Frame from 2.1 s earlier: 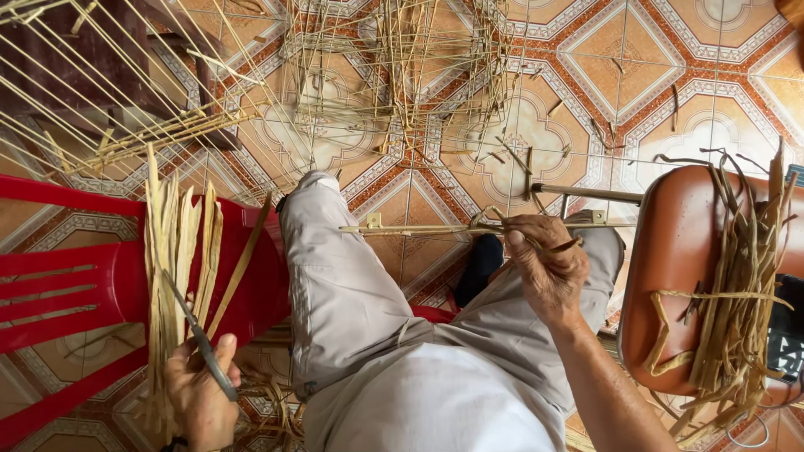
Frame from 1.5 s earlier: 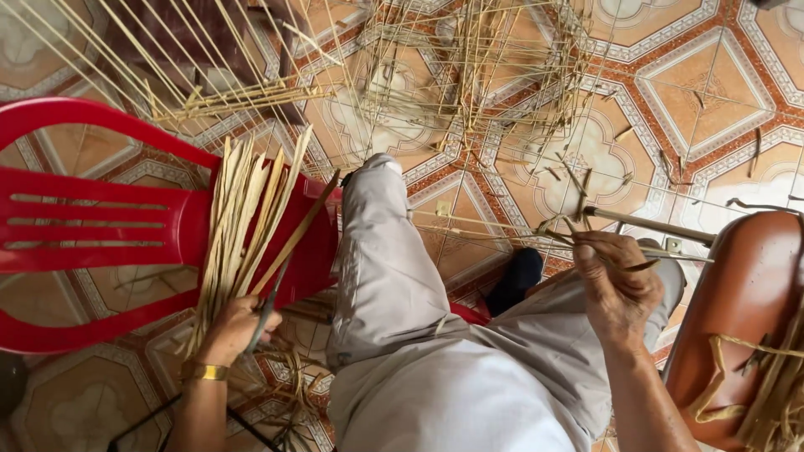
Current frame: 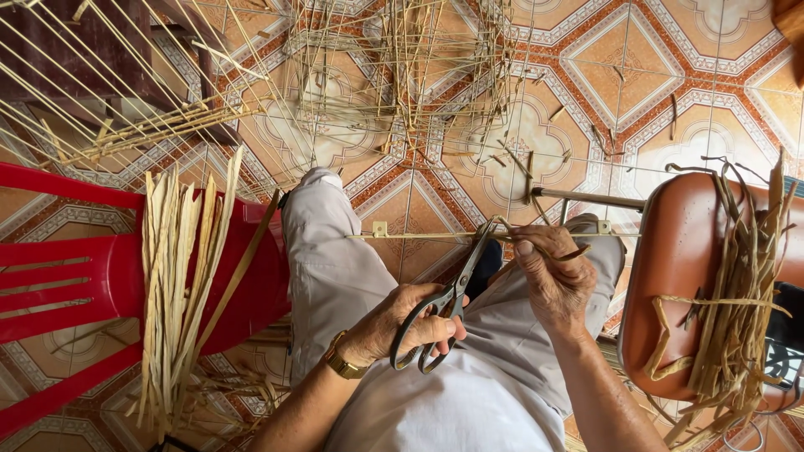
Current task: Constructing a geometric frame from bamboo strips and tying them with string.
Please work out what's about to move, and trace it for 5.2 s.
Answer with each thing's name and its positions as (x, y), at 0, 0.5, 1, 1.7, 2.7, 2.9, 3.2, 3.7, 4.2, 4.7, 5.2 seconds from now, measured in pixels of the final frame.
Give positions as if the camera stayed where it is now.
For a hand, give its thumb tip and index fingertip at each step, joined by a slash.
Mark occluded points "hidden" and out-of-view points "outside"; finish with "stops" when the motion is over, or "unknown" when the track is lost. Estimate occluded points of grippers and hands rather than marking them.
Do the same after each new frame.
dark-handled scissors: (450, 296) (416, 207) (350, 215) (320, 89) (349, 109) (345, 107) (341, 109) (334, 98) (331, 90) (277, 111) (270, 123)
thin rectangular wire frame with tabs: (490, 235) hidden hidden hidden hidden hidden (471, 153) (473, 124) (467, 9) (134, 2) (114, 47)
left hand: (452, 324)/(464, 309) (400, 232)/(393, 196) (362, 231)/(353, 224) (341, 93)/(336, 85) (367, 111)/(362, 115) (363, 109)/(359, 115) (359, 113)/(354, 114) (352, 105)/(349, 99) (348, 96)/(348, 97) (297, 102)/(293, 97) (280, 112)/(283, 113)
right hand: (518, 248)/(517, 238) (624, 230)/(610, 243) (642, 191)/(637, 197) (456, 158)/(460, 138) (429, 164)/(446, 133) (435, 161)/(442, 146) (465, 154)/(465, 161) (453, 107)/(453, 113) (454, 33)/(450, 47) (253, 7)/outside (155, 23)/(110, 5)

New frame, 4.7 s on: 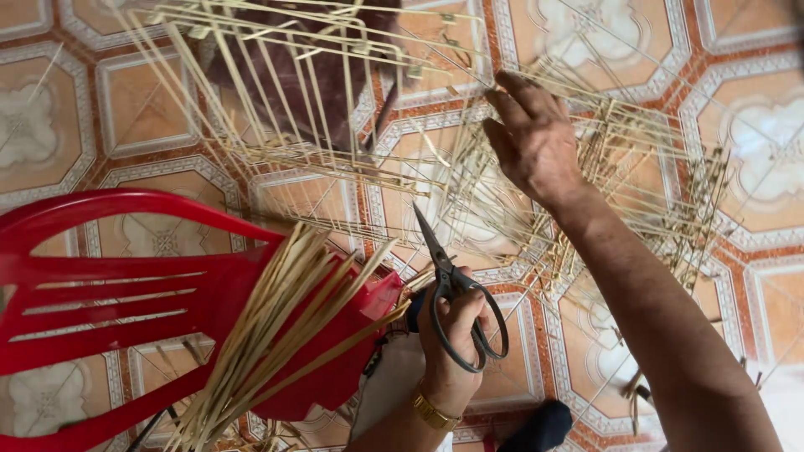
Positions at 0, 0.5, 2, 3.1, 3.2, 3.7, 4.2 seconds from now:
dark-handled scissors: (450, 282) (403, 260) outside hidden hidden hidden outside
thin rectangular wire frame with tabs: (364, 63) (313, 83) hidden hidden hidden hidden hidden
thin rectangular wire frame with tabs: hidden hidden (763, 328) outside outside outside outside
left hand: (480, 297)/(474, 273) (450, 278)/(448, 265) outside outside outside outside outside/(381, 418)
right hand: (485, 126)/(490, 89) (369, 79)/(335, 40) outside outside outside outside outside

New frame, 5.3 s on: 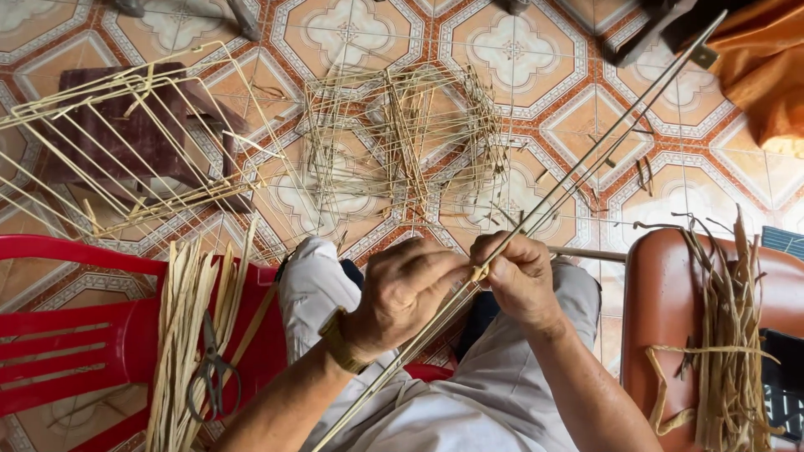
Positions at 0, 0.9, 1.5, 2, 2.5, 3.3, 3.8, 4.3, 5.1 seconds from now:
dark-handled scissors: (211, 367) (211, 367) (211, 367) (211, 367) (211, 367) (211, 367) (199, 361) (195, 362) (397, 278)
thin rectangular wire frame with tabs: (521, 239) (526, 245) (461, 251) (447, 243) (459, 234) (481, 214) (459, 218) stops
left hand: (468, 284)/(462, 259) (461, 273)/(454, 261) (460, 236)/(450, 230) (476, 272)/(470, 240) (489, 247)/(479, 243) (261, 279)/(254, 272) (224, 388)/(210, 390) (201, 386)/(194, 372) (393, 303)/(381, 266)
right hand: (495, 263)/(482, 264) (477, 294)/(470, 279) (476, 236)/(473, 227) (484, 280)/(471, 253) (486, 269)/(481, 248) (543, 205)/(530, 196) (538, 210)/(536, 202) (540, 216)/(535, 206) (516, 219)/(508, 209)

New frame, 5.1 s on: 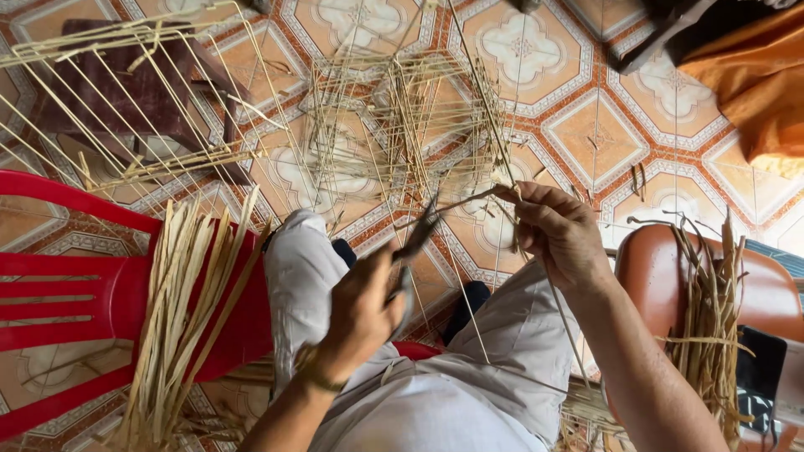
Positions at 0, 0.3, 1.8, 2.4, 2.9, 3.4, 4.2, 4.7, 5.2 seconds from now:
dark-handled scissors: (412, 245) (462, 227) (193, 334) (193, 334) (193, 334) (193, 334) (193, 334) (193, 334) (198, 316)
thin rectangular wire frame with tabs: (471, 201) (473, 198) (502, 180) (481, 195) (463, 209) (427, 207) (446, 292) (446, 264) (446, 264)
flat dried fiber strip: (697, 339) (697, 339) (697, 339) (697, 339) (633, 330) (624, 333) (468, 278) (389, 233) (420, 213)
left hand: (394, 282)/(386, 244) (442, 252)/(439, 208) (184, 246)/(137, 218) unknown
right hand: (525, 206)/(517, 196) (524, 205)/(519, 199) (587, 215)/(587, 196) (799, 270)/(793, 267) (629, 379)/(633, 385) (691, 394)/(680, 394) (503, 354)/(497, 354) (472, 279)/(452, 255) (442, 214)/(435, 220)

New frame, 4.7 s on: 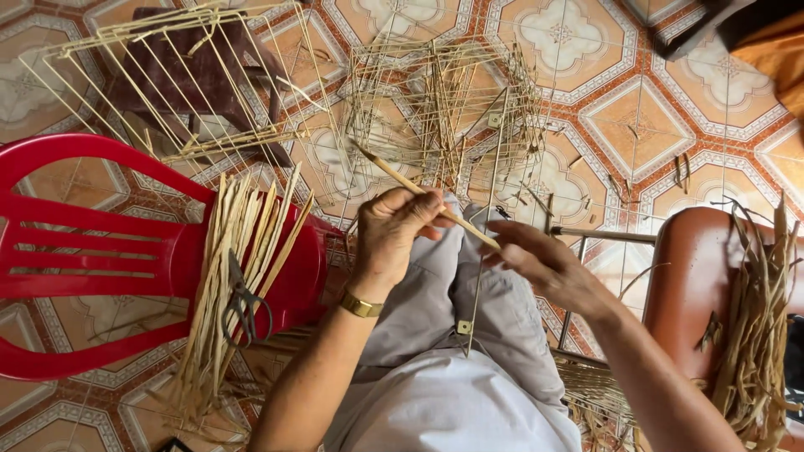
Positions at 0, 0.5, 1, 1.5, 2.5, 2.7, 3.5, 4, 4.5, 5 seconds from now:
dark-handled scissors: (240, 299) (244, 285) (240, 291) (218, 299) (413, 300) (423, 273) (480, 231) (452, 179) (475, 171) (464, 218)
flat dried fiber strip: (433, 205) (461, 189) (484, 168) (491, 163) (459, 182) (462, 185) (490, 186) (480, 196) (485, 213) (595, 170)
left hand: (431, 199)/(439, 194) (282, 291)/(271, 283) (254, 315)/(244, 318) (218, 328)/(210, 318) (424, 315)/(422, 300) (440, 284)/(434, 266) (484, 253)/(472, 221) (472, 199)/(456, 165) (471, 198)/(466, 166) (466, 231)/(456, 201)
right hand: (511, 252)/(490, 232) (483, 192)/(474, 198) (498, 173)/(496, 182) (504, 171)/(495, 180) (479, 186)/(477, 194) (481, 191)/(479, 197) (494, 184)/(490, 184) (490, 208)/(484, 201) (489, 229)/(478, 218) (576, 173)/(562, 174)

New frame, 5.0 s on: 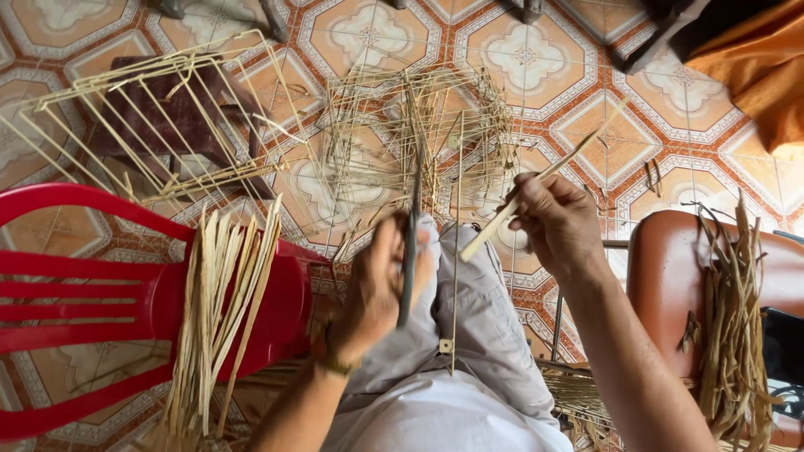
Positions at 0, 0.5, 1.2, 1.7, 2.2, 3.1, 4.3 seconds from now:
dark-handled scissors: (412, 239) (447, 263) (290, 278) (227, 333) (230, 352) stops
flat dried fiber strip: (540, 182) (554, 166) (562, 178) (488, 262) (420, 324) (442, 252) (448, 241)
left hand: (428, 249)/(417, 222) (441, 303)/(433, 256) (309, 292)/(280, 279) (248, 351)/(236, 344) (420, 255)/(420, 252) (442, 218)/(445, 226) (452, 229)/(449, 231)
right hand: (531, 185)/(519, 187) (547, 167)/(539, 170) (557, 176)/(545, 180) (484, 276)/(480, 244) (427, 322)/(415, 291) (454, 239)/(450, 222) (471, 232)/(466, 234)

